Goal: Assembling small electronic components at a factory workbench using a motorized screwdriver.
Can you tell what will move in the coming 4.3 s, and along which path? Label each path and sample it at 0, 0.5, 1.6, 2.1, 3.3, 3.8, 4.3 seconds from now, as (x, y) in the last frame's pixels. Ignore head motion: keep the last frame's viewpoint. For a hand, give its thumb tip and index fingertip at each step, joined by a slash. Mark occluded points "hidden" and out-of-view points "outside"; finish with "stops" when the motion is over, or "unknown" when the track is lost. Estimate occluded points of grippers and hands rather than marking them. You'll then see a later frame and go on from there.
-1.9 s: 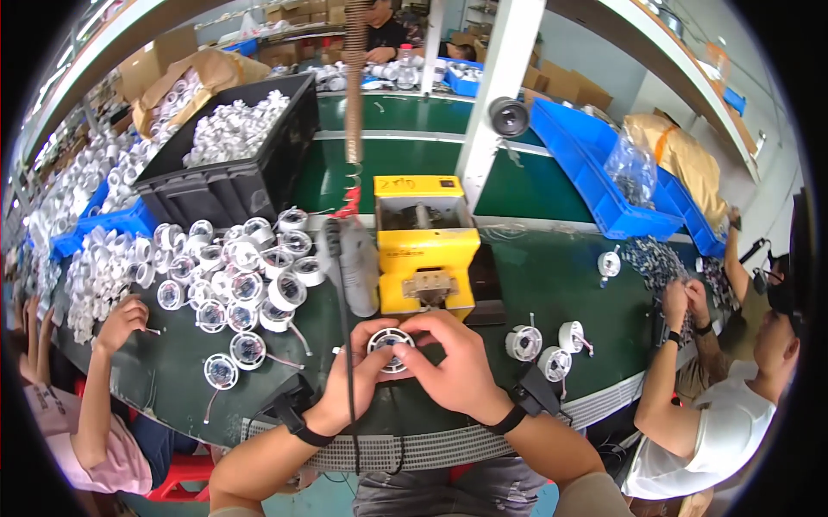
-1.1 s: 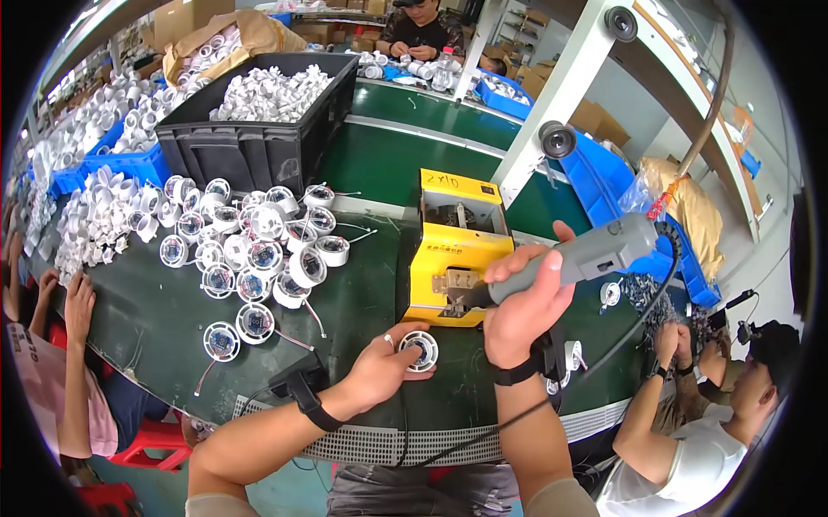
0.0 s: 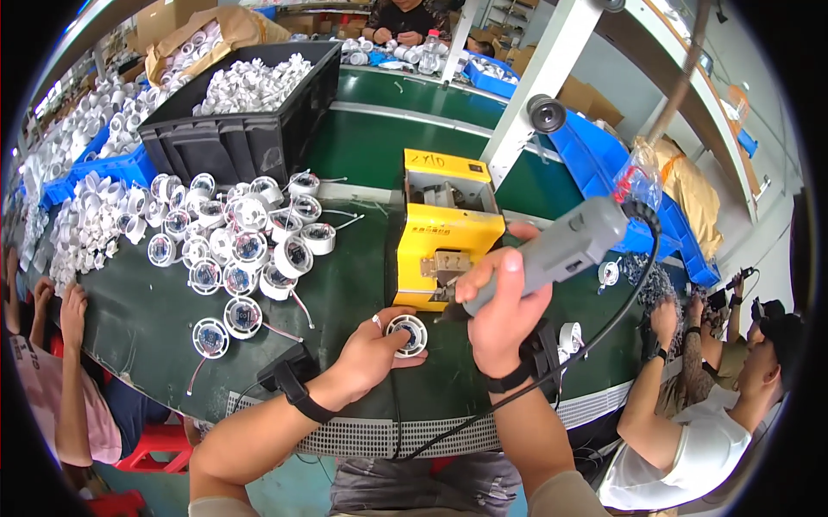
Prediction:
grey electric screwdriver: (556, 252) (520, 273) (378, 221) stops
round white wired housing: (406, 336) (404, 336) (290, 319) stops
round white wired housing: (554, 361) (554, 361) (491, 366) (431, 373) (424, 354) (434, 360) (438, 365)
left hand: (408, 331)/(414, 317) (406, 332)/(414, 318) (378, 373)/(375, 356) (430, 399)/(450, 356) (413, 333)/(435, 329) (429, 351)/(447, 329) (436, 360)/(448, 318)
right hand: (506, 247)/(503, 228) (462, 283)/(470, 254) (472, 389)/(502, 343) (469, 368)/(454, 368) (455, 372)/(464, 357) (452, 370)/(453, 357) (442, 368)/(452, 341)

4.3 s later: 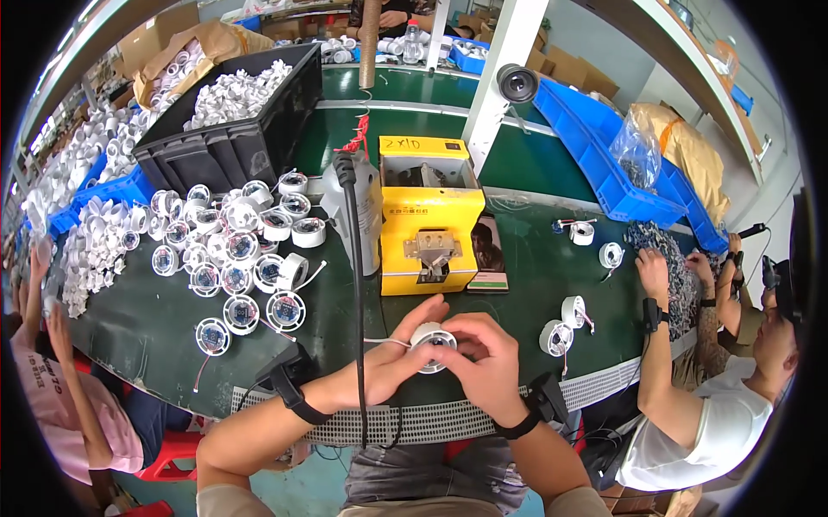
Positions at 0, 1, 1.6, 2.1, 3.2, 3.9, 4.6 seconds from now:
grey electric screwdriver: (352, 213) (544, 198) (526, 241) (497, 255) (355, 216) stops
round white wired housing: (432, 348) (413, 335) (414, 333) (413, 333) (253, 300) stops
round white wired housing: (556, 337) hidden hidden hidden (479, 390) (434, 356) (419, 347)
left hand: (428, 342)/(439, 300) (414, 331)/(424, 317) (415, 329)/(425, 315) (414, 325)/(425, 315) (404, 363)/(413, 360) (411, 334)/(429, 331) (409, 327)/(429, 322)
right hand: (437, 351)/(445, 322) (494, 202)/(499, 179) (479, 268)/(474, 229) (444, 286)/(448, 248) (456, 403)/(473, 356) (461, 370)/(461, 363) (452, 363)/(461, 348)

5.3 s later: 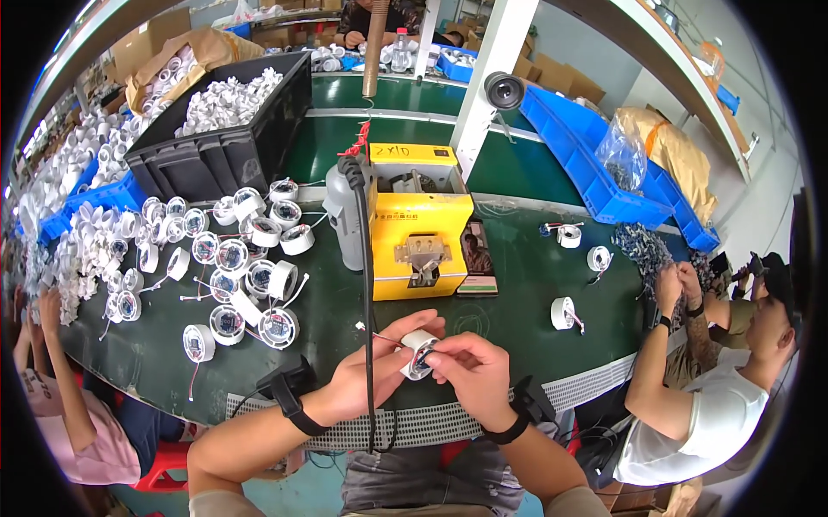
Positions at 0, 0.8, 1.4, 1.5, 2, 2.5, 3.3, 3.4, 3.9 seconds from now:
grey electric screwdriver: (347, 213) (360, 221) (516, 183) (514, 179) (503, 243) (455, 261) (412, 244) stops
round white wired housing: (418, 354) (413, 345) (410, 340) (410, 339) (407, 336) (403, 336) (297, 288) stops
round white wired housing: (563, 313) (563, 313) (563, 313) (563, 313) (563, 313) (563, 313) (538, 320) (490, 356) (410, 367)
left hand: (412, 352)/(433, 314) (404, 343)/(408, 319) (407, 336)/(418, 314) (407, 336)/(417, 313) (407, 330)/(415, 314) (405, 331)/(413, 318) (303, 303)/(292, 305) (369, 342)/(373, 351) (416, 360)/(427, 339)
right hand: (430, 360)/(431, 349) (335, 275)/(361, 226) (467, 199)/(484, 170) (465, 199)/(481, 171) (463, 263)/(480, 217) (430, 293)/(446, 249) (519, 335)/(543, 308) (471, 374)/(496, 332) (440, 364)/(437, 343)

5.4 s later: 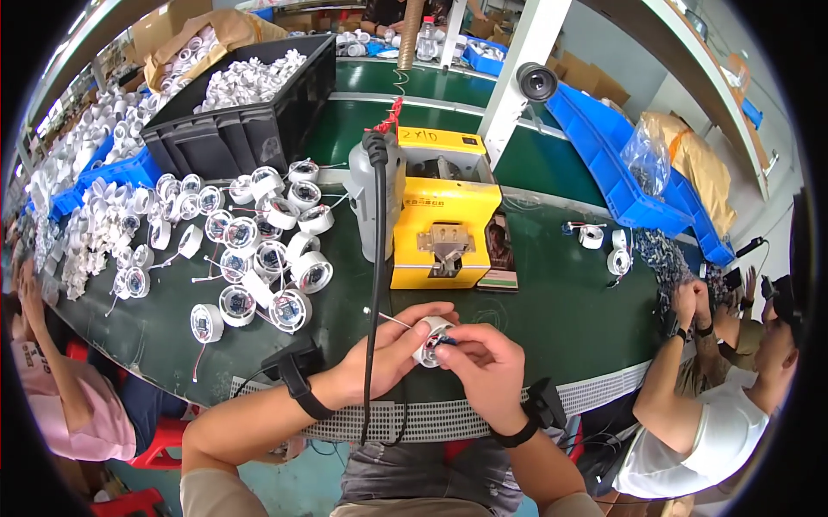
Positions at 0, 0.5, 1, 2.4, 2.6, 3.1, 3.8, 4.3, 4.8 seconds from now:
grey electric screwdriver: (373, 200) (373, 200) (386, 197) (515, 245) (501, 245) (442, 258) (377, 207) stops
round white wired housing: (433, 341) (440, 345) (401, 346) (413, 325) (411, 325) (379, 320) (267, 268) hidden hidden
round white wired housing: hidden hidden hidden hidden hidden hidden hidden (558, 235) (438, 351)
round white wired housing: hidden hidden hidden hidden hidden hidden (581, 263) (584, 322) (584, 322)
left hand: (426, 326)/(449, 309) (434, 342)/(450, 303) (409, 326)/(420, 309) (413, 317)/(422, 302) (413, 317)/(421, 302) (363, 311)/(374, 293) (283, 278)/(272, 256) (324, 372)/(318, 356) (447, 372)/(463, 323)
right hand: (442, 351)/(446, 332) (443, 347)/(453, 329) (371, 242)/(414, 194) (447, 272)/(472, 227) (434, 277)/(457, 236) (434, 294)/(443, 245) (556, 276)/(564, 268) (558, 242)/(569, 235) (462, 369)/(466, 336)

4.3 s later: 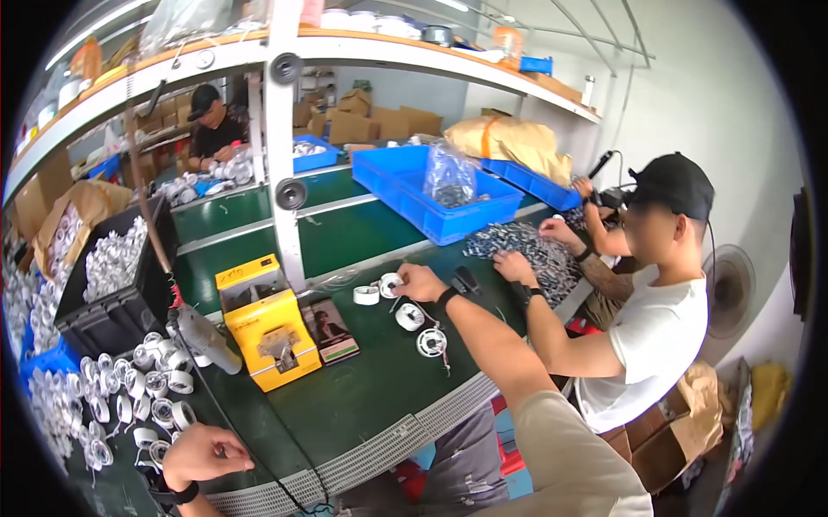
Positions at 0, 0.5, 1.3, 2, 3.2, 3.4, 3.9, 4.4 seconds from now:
grey electric screwdriver: (207, 339) (207, 339) (207, 339) (207, 339) (207, 339) (207, 339) (207, 339) (243, 329)
round white wired housing: (391, 284) (313, 418) (302, 430) (300, 414) (300, 421) (309, 426) (302, 423) (293, 421)
left hand: (250, 466)/(243, 457) (329, 430)/(322, 391) (288, 403)/(312, 410) (283, 395)/(308, 386) (303, 420)/(302, 400) (311, 428)/(308, 409) (303, 420)/(300, 409) (295, 412)/(299, 398)
right hand: (393, 290)/(401, 278) (336, 423)/(326, 399) (337, 416)/(335, 421) (333, 415)/(327, 408) (346, 333)/(341, 316) (349, 324)/(336, 308) (318, 317)/(317, 300) (245, 377)/(254, 321)

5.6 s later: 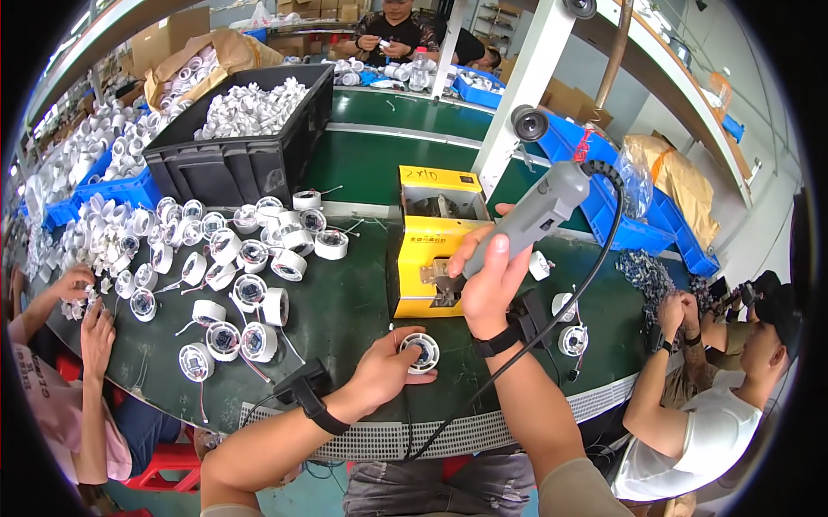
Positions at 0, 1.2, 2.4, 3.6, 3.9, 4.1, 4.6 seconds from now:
grey electric screwdriver: (533, 217) (458, 289) (406, 244) stops
round white wired housing: (418, 353) hidden (261, 277) hidden hidden hidden hidden
round white wired housing: (573, 340) (573, 340) (573, 340) (438, 365) (430, 364) stops
left hand: (419, 348)/(425, 333) (400, 347)/(406, 329) (277, 284)/(255, 254) (437, 369)/(444, 343) (433, 392)/(443, 342) (430, 394)/(441, 344) (420, 341)/(441, 343)
right hand: (503, 231)/(497, 208) (419, 332)/(430, 287) (522, 281)/(520, 252) (459, 377)/(469, 342) (466, 372)/(458, 362) (466, 373)/(456, 363) (447, 388)/(452, 387)

